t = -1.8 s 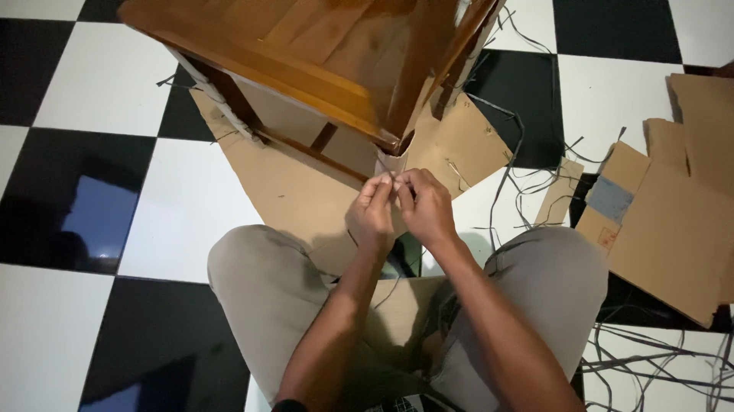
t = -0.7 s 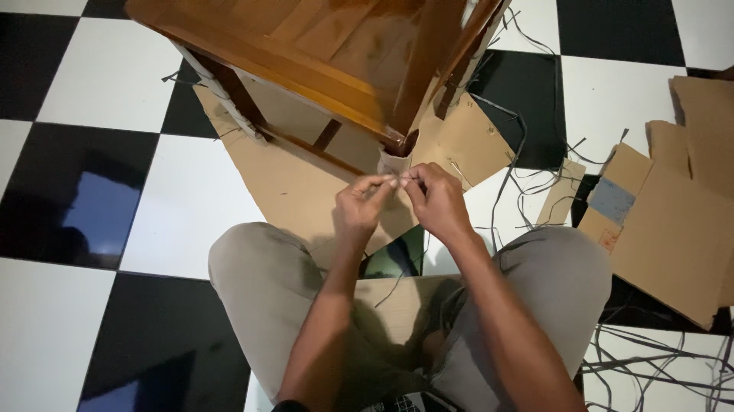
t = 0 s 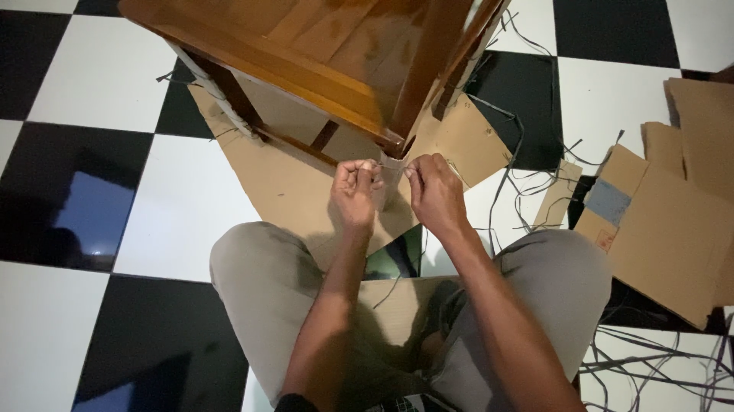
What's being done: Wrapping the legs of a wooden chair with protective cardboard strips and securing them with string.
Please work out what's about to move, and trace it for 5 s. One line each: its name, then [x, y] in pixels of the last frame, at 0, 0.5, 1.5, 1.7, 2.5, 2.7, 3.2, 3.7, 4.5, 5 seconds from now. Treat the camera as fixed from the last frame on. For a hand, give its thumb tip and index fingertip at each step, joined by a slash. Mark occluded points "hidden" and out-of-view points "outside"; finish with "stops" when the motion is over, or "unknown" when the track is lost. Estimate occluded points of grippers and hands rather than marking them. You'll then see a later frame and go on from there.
left hand: [366, 165]/[367, 165] [384, 178]/[387, 180] [387, 176]/[389, 173] [384, 177]/[382, 158] [394, 173]/[394, 176] [395, 176]/[400, 172] stops
right hand: [411, 172]/[412, 173] [412, 165]/[415, 164] [394, 178]/[392, 174] [399, 174]/[398, 172] [404, 176]/[404, 175] [405, 177]/[404, 176] [407, 179]/[406, 180] [404, 176]/[411, 177] [405, 180]/[402, 176] [401, 184]/[398, 179]

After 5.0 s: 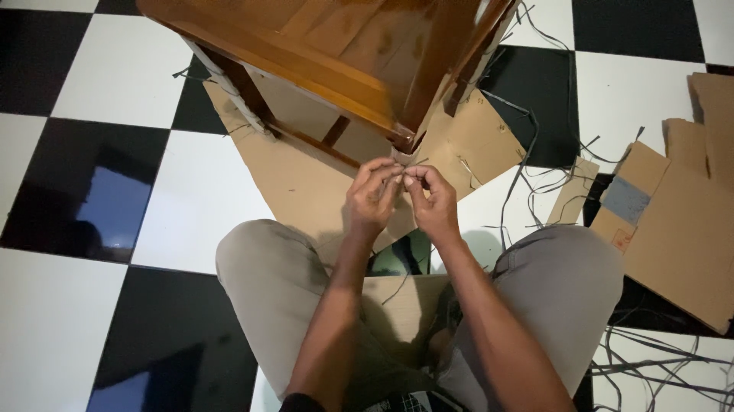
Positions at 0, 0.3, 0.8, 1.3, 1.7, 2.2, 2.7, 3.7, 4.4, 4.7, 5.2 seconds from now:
short black string: [399, 290] [399, 290] [399, 290] [399, 290] [399, 290] [435, 216] [438, 213] [436, 132] [422, 149] [420, 166] [416, 178]
left hand: [398, 175]/[401, 169] [398, 173]/[400, 170] [384, 164]/[386, 161] [383, 164]/[383, 163] [368, 173]/[372, 173] [417, 252]/[412, 258] [415, 245]/[409, 236] [380, 149]/[370, 149] [366, 154]/[366, 166] [379, 179]/[382, 179] [387, 180]/[384, 176]
right hand: [407, 179]/[404, 174] [408, 180]/[407, 175] [419, 177]/[419, 175] [419, 184]/[420, 187] [433, 195]/[428, 195] [440, 224]/[439, 226] [442, 222]/[439, 226] [447, 143]/[440, 139] [435, 158]/[435, 163] [429, 173]/[427, 177] [417, 186]/[420, 186]

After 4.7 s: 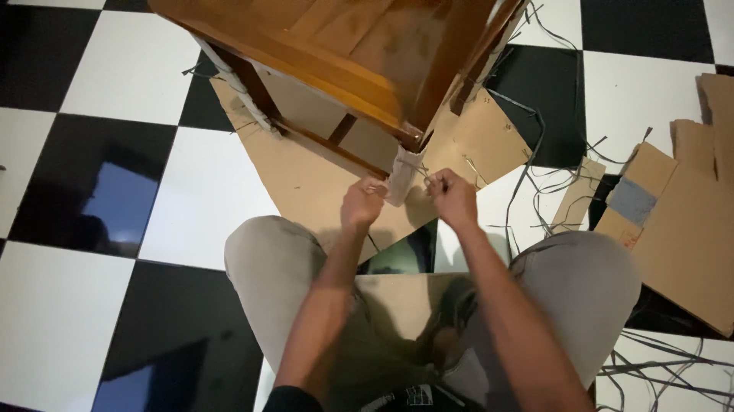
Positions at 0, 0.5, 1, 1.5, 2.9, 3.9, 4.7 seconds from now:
short black string: [422, 180] [418, 191] [416, 191] [405, 197] [395, 192] stops
left hand: [381, 190]/[385, 189] [390, 190]/[388, 186] [388, 191]/[389, 184] [399, 196]/[400, 195] [391, 198]/[393, 200] [399, 195]/[397, 184] [380, 192]/[380, 192]
right hand: [432, 184]/[430, 188] [420, 196]/[424, 196] [418, 197]/[419, 192] [414, 204]/[412, 203] [406, 199]/[399, 192] [406, 197]/[404, 193] [420, 186]/[424, 187]

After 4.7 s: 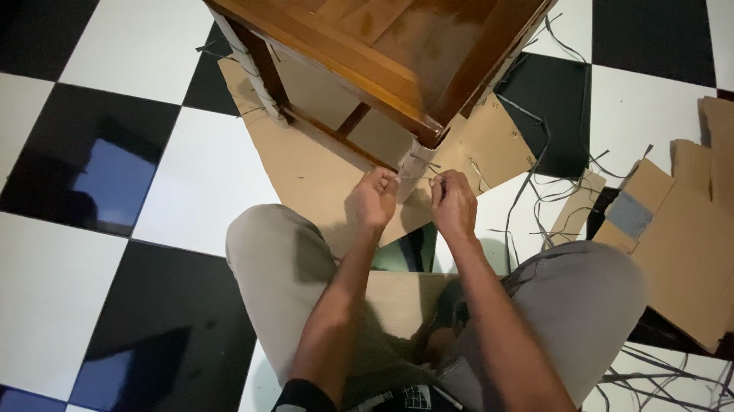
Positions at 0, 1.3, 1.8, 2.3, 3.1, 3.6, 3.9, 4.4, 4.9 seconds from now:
left hand: [394, 184]/[394, 183] [416, 195]/[418, 192] [412, 182]/[414, 182] [410, 184]/[408, 185] [409, 186]/[412, 187] [407, 186]/[406, 181] [408, 186]/[414, 183] [410, 182]/[410, 182] [405, 183]/[404, 177]
right hand: [435, 182]/[439, 183] [422, 193]/[418, 189] [417, 190]/[416, 184] [419, 189]/[419, 187] [417, 187]/[416, 179] [417, 188]/[414, 183] [416, 187]/[412, 184] [418, 187]/[416, 182] [433, 189]/[436, 186]

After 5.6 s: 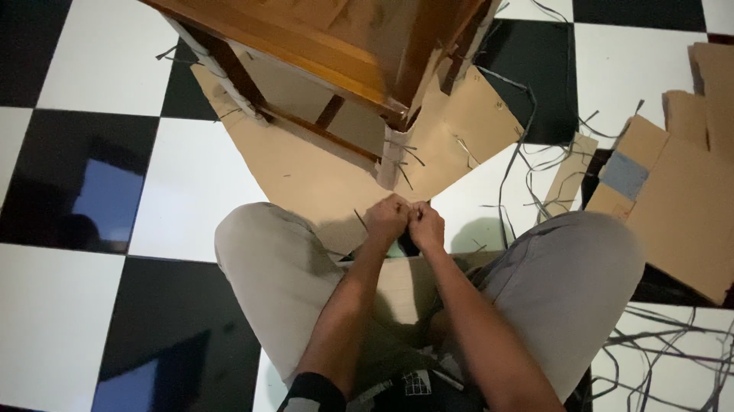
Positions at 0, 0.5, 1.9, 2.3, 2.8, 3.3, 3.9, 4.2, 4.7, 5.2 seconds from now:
short black string: [503, 208] [503, 208] [485, 194] [447, 194] [435, 171] [412, 167] [372, 180] [387, 183] [389, 192] [383, 202]
left hand: [406, 203]/[398, 213] [423, 223]/[415, 232] [454, 199]/[453, 191] [444, 192]/[445, 187] [349, 175]/[349, 176] [370, 175]/[364, 177] [359, 181]/[357, 182] [377, 185]/[377, 183] [374, 184]/[375, 183] [378, 192]/[378, 190]
right hand: [412, 210]/[412, 216] [420, 225]/[420, 226] [505, 185]/[496, 179] [447, 204]/[448, 200] [440, 178]/[440, 175] [417, 159]/[418, 161] [415, 173]/[415, 172] [412, 187]/[412, 186] [406, 203]/[401, 197] [388, 214]/[386, 215]

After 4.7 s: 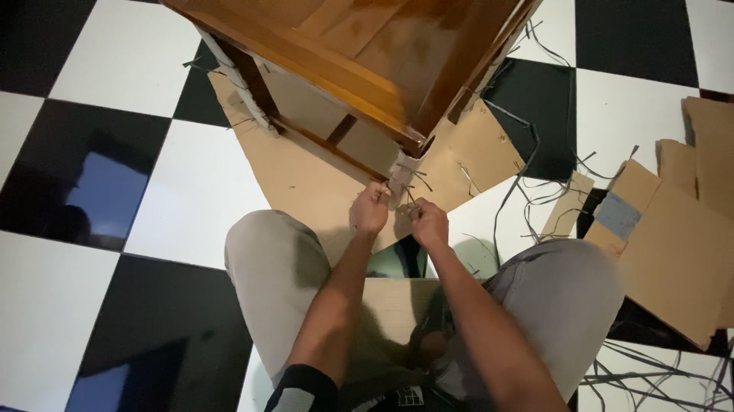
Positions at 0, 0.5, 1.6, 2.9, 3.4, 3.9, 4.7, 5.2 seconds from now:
left hand: [386, 194]/[387, 194] [389, 203]/[389, 201] [392, 214]/[392, 211] [393, 200]/[394, 205] [372, 192]/[391, 199] [392, 206]/[397, 199] [383, 198]/[381, 200] [379, 197]/[377, 204]
right hand: [415, 217]/[411, 210] [398, 225]/[396, 226] [401, 202]/[400, 194] [402, 204]/[401, 206] [401, 209]/[403, 208] [402, 208]/[400, 206] [423, 201]/[425, 196] [430, 200]/[431, 200]

